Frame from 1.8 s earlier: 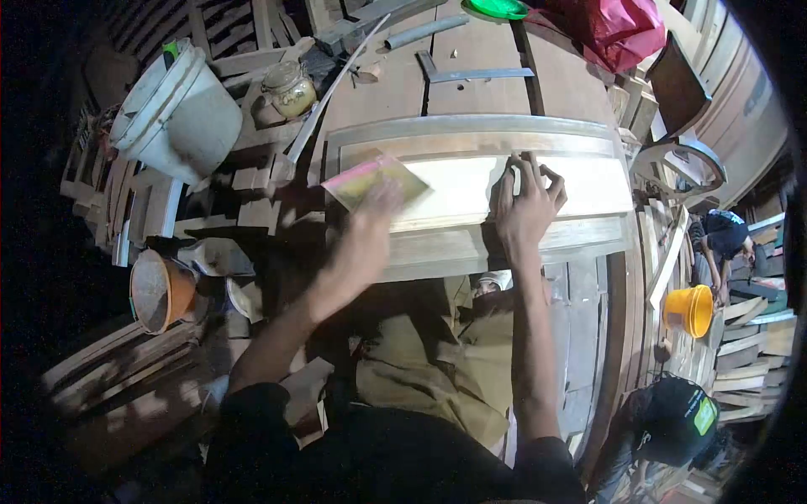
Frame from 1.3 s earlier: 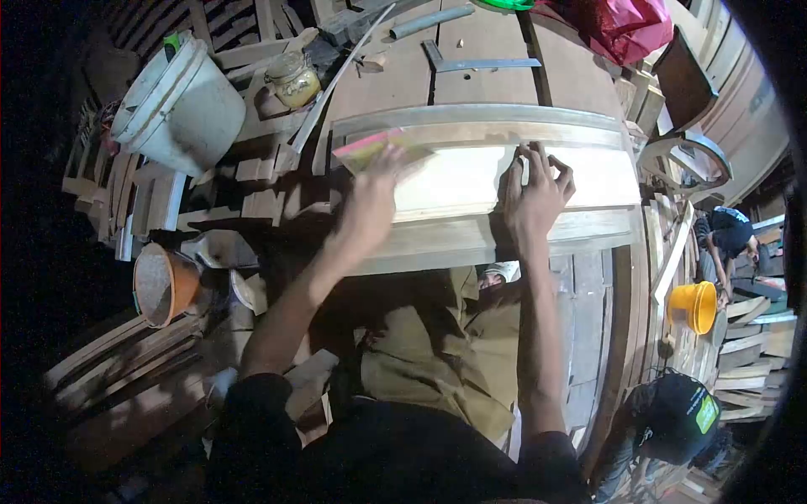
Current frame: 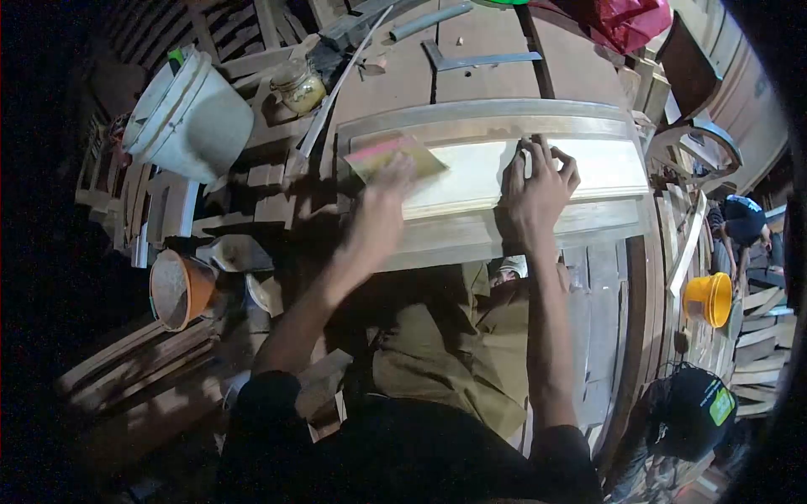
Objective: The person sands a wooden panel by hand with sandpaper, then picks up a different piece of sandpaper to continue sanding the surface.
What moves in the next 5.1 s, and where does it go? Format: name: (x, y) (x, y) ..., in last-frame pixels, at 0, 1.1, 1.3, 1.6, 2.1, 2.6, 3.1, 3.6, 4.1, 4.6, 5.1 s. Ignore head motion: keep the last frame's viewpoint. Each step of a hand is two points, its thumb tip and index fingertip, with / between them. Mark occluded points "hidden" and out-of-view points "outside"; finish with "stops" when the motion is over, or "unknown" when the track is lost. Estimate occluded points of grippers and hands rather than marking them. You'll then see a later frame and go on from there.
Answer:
yellow-backed sandpaper sheet: (395, 164) (413, 179) (418, 185) (425, 193) (404, 168) (395, 153) (391, 150) (392, 152) (413, 155) (441, 172) (451, 180)
left hand: (394, 195)/(412, 166) (408, 208)/(423, 180) (420, 219)/(442, 194) (425, 225)/(446, 199) (417, 200)/(429, 174) (406, 187)/(418, 159) (406, 183)/(415, 157) (399, 181)/(408, 154) (417, 189)/(431, 162) (435, 202)/(453, 177) (453, 209)/(466, 186)

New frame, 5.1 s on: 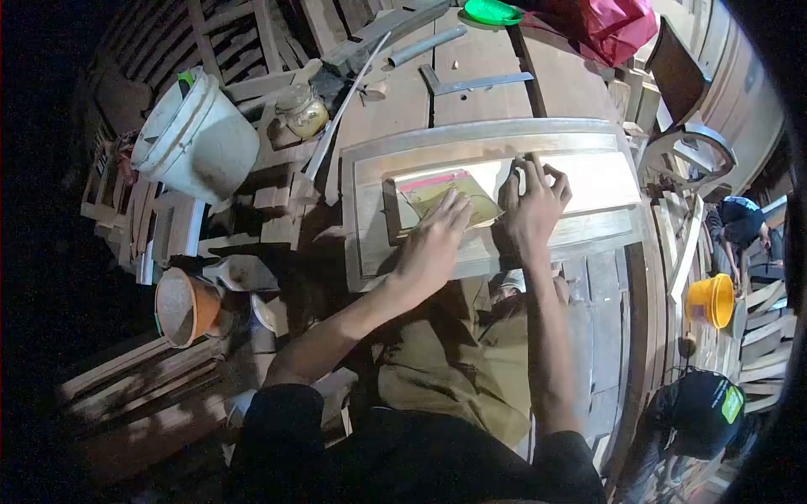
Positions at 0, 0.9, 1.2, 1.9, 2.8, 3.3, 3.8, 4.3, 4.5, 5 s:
yellow-backed sandpaper sheet: (450, 200) (430, 209) (395, 204) (402, 186) (437, 204) (441, 190) (434, 174) (504, 327) (513, 344) (513, 354)
left hand: (452, 227)/(464, 205) (421, 239)/(438, 213) (391, 236)/(403, 201) (408, 213)/(421, 184) (434, 238)/(453, 211) (440, 219)/(460, 192) (442, 204)/(453, 176) (497, 336)/(501, 316) (505, 346)/(505, 331) (505, 348)/(507, 341)
right hand: (517, 176)/(522, 162) (515, 175)/(520, 161) (518, 176)/(522, 165) (518, 179)/(521, 167) (518, 176)/(523, 163) (517, 174)/(523, 162) (516, 177)/(522, 163) (586, 208)/(576, 185) (588, 307)/(565, 285) (546, 344)/(522, 328)

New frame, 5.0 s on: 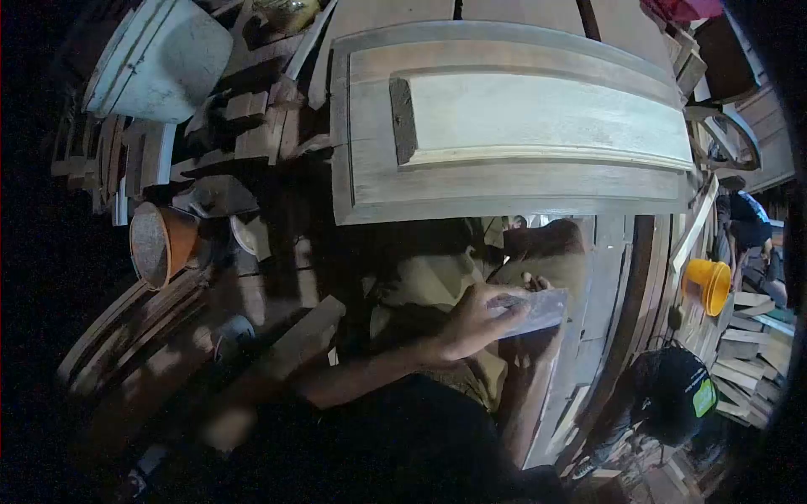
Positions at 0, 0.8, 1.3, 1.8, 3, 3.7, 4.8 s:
yellow-backed sandpaper sheet: (530, 311) (520, 300) (516, 294) (514, 321) (471, 320) (421, 290) (470, 249)
left hand: (527, 312)/(528, 299) (518, 292)/(515, 286) (508, 301)/(497, 246) (511, 349)/(528, 303) (462, 317)/(463, 296) (404, 293)/(403, 261) (449, 247)/(455, 230)
right hand: (565, 304)/(538, 277) (543, 310)/(528, 284) (535, 299)/(527, 280) (526, 305)/(523, 293) unknown

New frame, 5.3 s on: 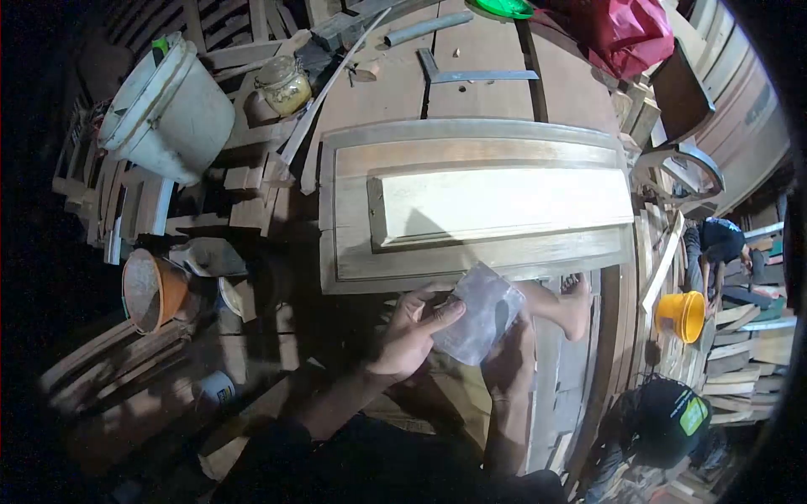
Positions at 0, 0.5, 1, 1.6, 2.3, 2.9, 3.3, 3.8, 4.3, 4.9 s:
yellow-backed sandpaper sheet: (478, 314) (472, 311) (463, 191) (434, 196) (446, 199) (521, 201) (525, 222) (506, 201) (427, 193) (426, 189)
left hand: (456, 310)/(461, 289) (442, 311)/(441, 286) (417, 254)/(364, 170) (415, 251)/(353, 169) (414, 248)/(354, 172) (410, 249)/(359, 171) (412, 248)/(361, 173) (414, 250)/(365, 172) (414, 247)/(360, 172) (415, 245)/(353, 174)
right hand: (518, 319)/(511, 294) (471, 324)/(481, 311) (460, 226)/(436, 190) (451, 227)/(437, 188) (459, 233)/(448, 199) (527, 229)/(516, 204) (535, 251)/(524, 226) (522, 234)/(516, 200) (441, 228)/(425, 196) (411, 218)/(405, 188)

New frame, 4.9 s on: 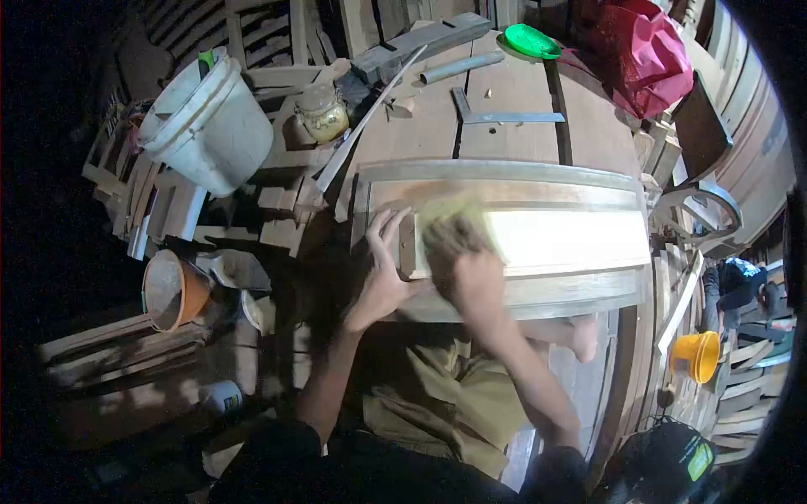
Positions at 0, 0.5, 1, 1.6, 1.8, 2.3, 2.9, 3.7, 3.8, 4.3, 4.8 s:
yellow-backed sandpaper sheet: (454, 227) (444, 236) (432, 240) (487, 202) (472, 209) (476, 209) (465, 221) (469, 233) (456, 233) (444, 236) (452, 219)
pale bevelled wooden panel: (532, 243) (531, 243) (528, 243) (539, 243) (534, 242) (528, 240) (516, 239) stops
right hand: (439, 254)/(435, 225) (443, 265)/(432, 241) (441, 264)/(439, 238) (466, 247)/(462, 217) (455, 247)/(452, 222) (466, 247)/(459, 221) (454, 265)/(453, 228) (457, 268)/(453, 240) (467, 268)/(457, 239) (449, 267)/(449, 242) (453, 250)/(450, 219)

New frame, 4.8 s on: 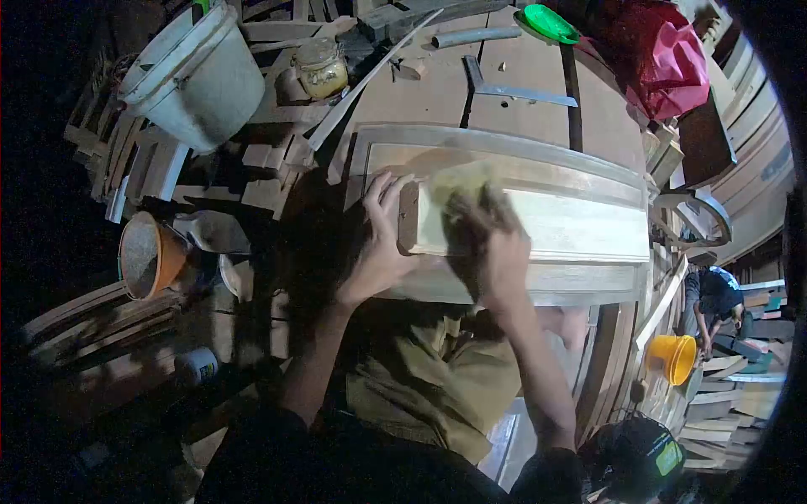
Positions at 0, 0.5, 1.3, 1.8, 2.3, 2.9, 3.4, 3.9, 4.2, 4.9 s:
yellow-backed sandpaper sheet: (463, 193) (473, 197) (483, 182) (459, 195) (457, 204) (457, 205) (450, 205) (459, 191) (496, 176) (498, 181)
pale bevelled wooden panel: (535, 226) (540, 227) (539, 226) (533, 225) (535, 225) (540, 228) (541, 228) (541, 227) (554, 227) (548, 227)
right hand: (461, 226)/(461, 192) (475, 231)/(475, 194) (464, 222)/(469, 188) (445, 233)/(442, 200) (455, 226)/(452, 199) (456, 248)/(456, 211) (448, 242)/(444, 211) (450, 231)/(454, 203) (467, 231)/(463, 201) (474, 213)/(483, 192)

